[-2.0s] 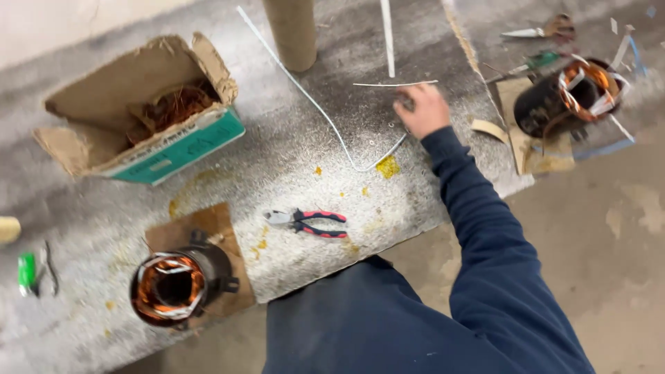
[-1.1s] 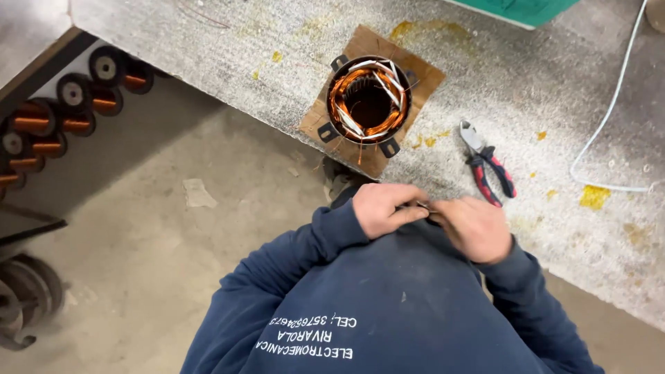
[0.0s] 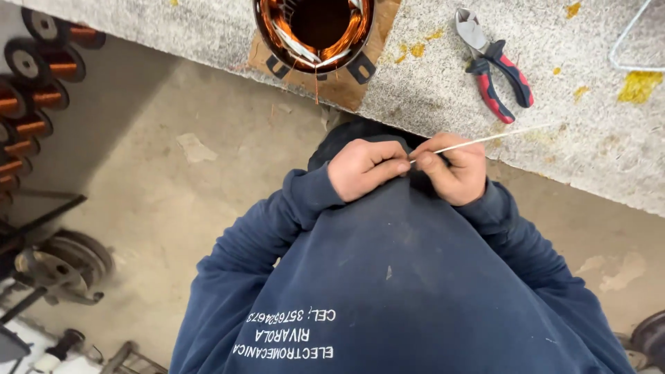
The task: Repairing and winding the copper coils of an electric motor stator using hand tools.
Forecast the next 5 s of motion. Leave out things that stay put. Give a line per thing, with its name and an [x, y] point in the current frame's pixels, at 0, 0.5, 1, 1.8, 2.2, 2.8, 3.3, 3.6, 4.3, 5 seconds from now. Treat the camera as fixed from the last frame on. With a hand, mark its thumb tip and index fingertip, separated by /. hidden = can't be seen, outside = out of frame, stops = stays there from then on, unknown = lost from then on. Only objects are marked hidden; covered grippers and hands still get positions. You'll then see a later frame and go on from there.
red and black cutting pliers: [492, 62] [492, 62] [458, 120] [396, 161] [399, 164] [397, 161] [395, 159] [392, 158] stops
long thin white insulating sleeve: [478, 140] [373, 121] [393, 106] [402, 120] [405, 122] [405, 122] [407, 120] [408, 118] [405, 119] [411, 115]
left hand: [404, 167]/[400, 171] [354, 152]/[363, 159] [361, 141]/[369, 154] [360, 147]/[371, 162] [365, 152]/[371, 167] [364, 156]/[370, 168] unknown
right hand: [420, 156]/[417, 153] [544, 52]/[536, 57] [442, 148]/[455, 103] [414, 197]/[399, 159] [416, 200]/[400, 160] [416, 198]/[397, 158] [416, 196]/[395, 157] stops

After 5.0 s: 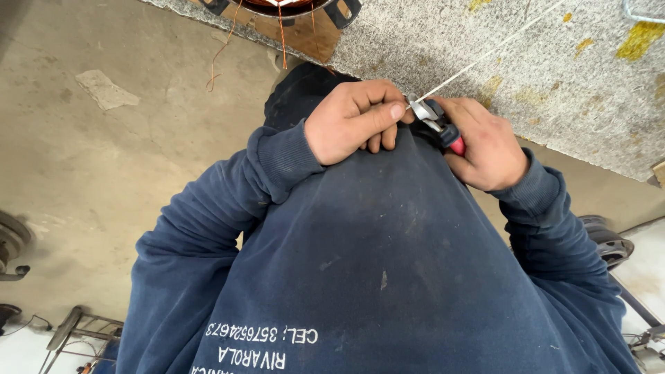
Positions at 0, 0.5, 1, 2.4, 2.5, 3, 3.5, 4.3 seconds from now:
red and black cutting pliers: [439, 125] [441, 124] [442, 122] outside stops
long thin white insulating sleeve: [483, 57] [472, 60] [472, 60] outside outside hidden hidden hidden
short white sleeve piece: hidden hidden hidden [412, 136] [433, 133] hidden hidden hidden
left hand: [399, 108]/[407, 121] [399, 108]/[407, 121] [398, 113]/[405, 123] [404, 145]/[421, 88] [396, 154]/[412, 110] [399, 109]/[408, 88] [397, 80]/[397, 65] [403, 162]/[392, 147]
right hand: [452, 153]/[435, 99] [453, 154]/[438, 102] [450, 149]/[440, 110] [423, 131]/[427, 119] [455, 127]/[462, 122] outside [531, 239]/[534, 242] [496, 63]/[459, 95]

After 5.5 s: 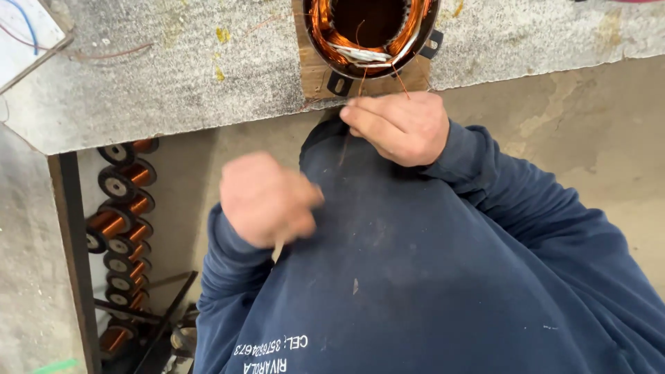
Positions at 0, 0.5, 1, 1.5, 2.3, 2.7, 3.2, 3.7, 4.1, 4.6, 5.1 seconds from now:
short white sleeve piece: hidden hidden hidden hidden hidden hidden [461, 324] [437, 111] [416, 106] stops
left hand: [331, 225]/[322, 204] [337, 120]/[338, 104] [371, 135]/[387, 110] [384, 158]/[372, 141] [371, 105]/[384, 86] [366, 110]/[379, 95] [363, 101]/[378, 87] [365, 93]/[397, 66] [365, 94]/[401, 67] [368, 97]/[404, 70] [370, 99]/[401, 74]
right hand: [356, 115]/[347, 99] [361, 97]/[361, 79] [367, 164]/[377, 158] [375, 82]/[367, 66] [376, 118]/[379, 106] [428, 290]/[458, 292] [497, 291]/[525, 296] [461, 102]/[471, 109] [443, 90]/[451, 94] [434, 94]/[447, 93] [433, 107]/[453, 96]

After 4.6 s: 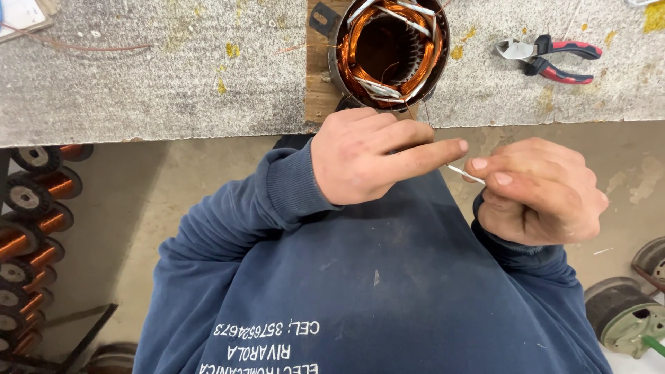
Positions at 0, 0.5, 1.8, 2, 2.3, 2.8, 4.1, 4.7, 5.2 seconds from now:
short white sleeve piece: [467, 175] [470, 174] [427, 154] [426, 155] [418, 147] [417, 145] hidden hidden [423, 161]
left hand: [414, 155]/[463, 142] [417, 157]/[460, 144] [411, 147]/[430, 136] [414, 150]/[422, 134] [416, 150]/[419, 134] [406, 150]/[415, 135] [403, 156]/[420, 151] [401, 161]/[402, 153] [404, 161]/[415, 154]
right hand: [489, 166]/[501, 166] [491, 179]/[507, 170] [423, 160]/[445, 160] [427, 157]/[445, 155] [420, 146]/[434, 141] [439, 142]/[451, 137] [470, 155]/[445, 159] [472, 150]/[451, 167] [465, 154]/[448, 170]

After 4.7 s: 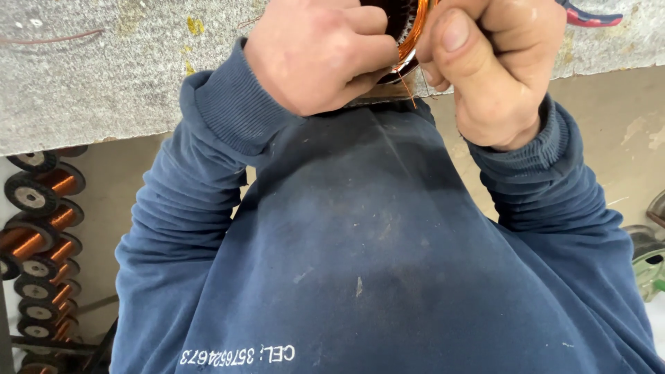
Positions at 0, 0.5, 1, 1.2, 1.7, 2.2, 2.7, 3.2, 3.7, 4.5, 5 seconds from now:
motor stator with copper coils: [390, 23] [390, 23] [390, 23] [390, 23] [390, 23] [390, 23] [390, 23] outside outside outside outside
short white sleeve piece: hidden [398, 68] [398, 60] hidden hidden hidden [326, 43] [326, 43] [326, 43] [326, 43] hidden
left hand: [372, 74]/[370, 62] [374, 73]/[385, 58] [367, 68]/[369, 57] [386, 71]/[385, 43] [416, 64]/[441, 6] [423, 78]/[397, 75] [268, 119]/[261, 83] [303, 72]/[295, 48] [307, 84]/[299, 58] [337, 97]/[341, 66] [362, 94]/[368, 77]
right hand: [450, 30]/[431, 67] [439, 39]/[424, 73] [425, 50]/[413, 78] [438, 42]/[417, 57] [445, 42]/[457, 11] [385, 56]/[393, 35] [449, 2]/outside [418, 23]/[425, 6] [388, 115]/[391, 84] [439, 91]/[437, 86] [396, 130]/[400, 127]

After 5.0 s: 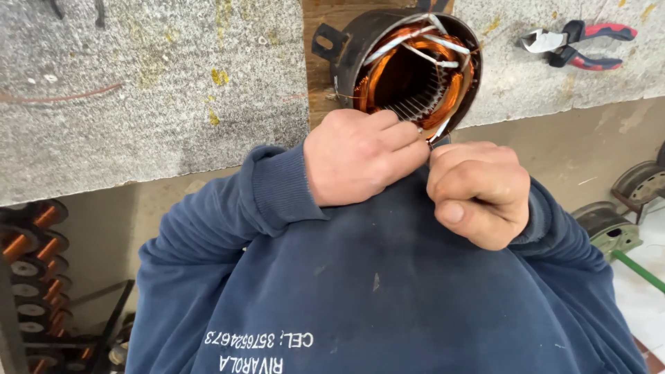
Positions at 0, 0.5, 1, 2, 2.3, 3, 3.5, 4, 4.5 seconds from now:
motor stator with copper coils: [412, 75] [392, 75] [393, 92] [393, 92] [393, 92] [418, 93] [415, 79] [429, 89] [429, 89]
left hand: [408, 162]/[415, 151] [387, 148]/[400, 135] [376, 226]/[377, 223] [378, 134]/[382, 129] [375, 148]/[381, 142] [403, 142]/[399, 146] [417, 148]/[408, 152] [444, 152]/[443, 150] [368, 276]/[362, 262]
right hand: [447, 204]/[445, 199] [634, 253]/[615, 243] [564, 178]/[558, 168] [459, 150]/[468, 151] [419, 142]/[427, 134] [398, 139]/[419, 132] [408, 124]/[422, 120] [432, 123]/[445, 120] [535, 96]/[543, 93]

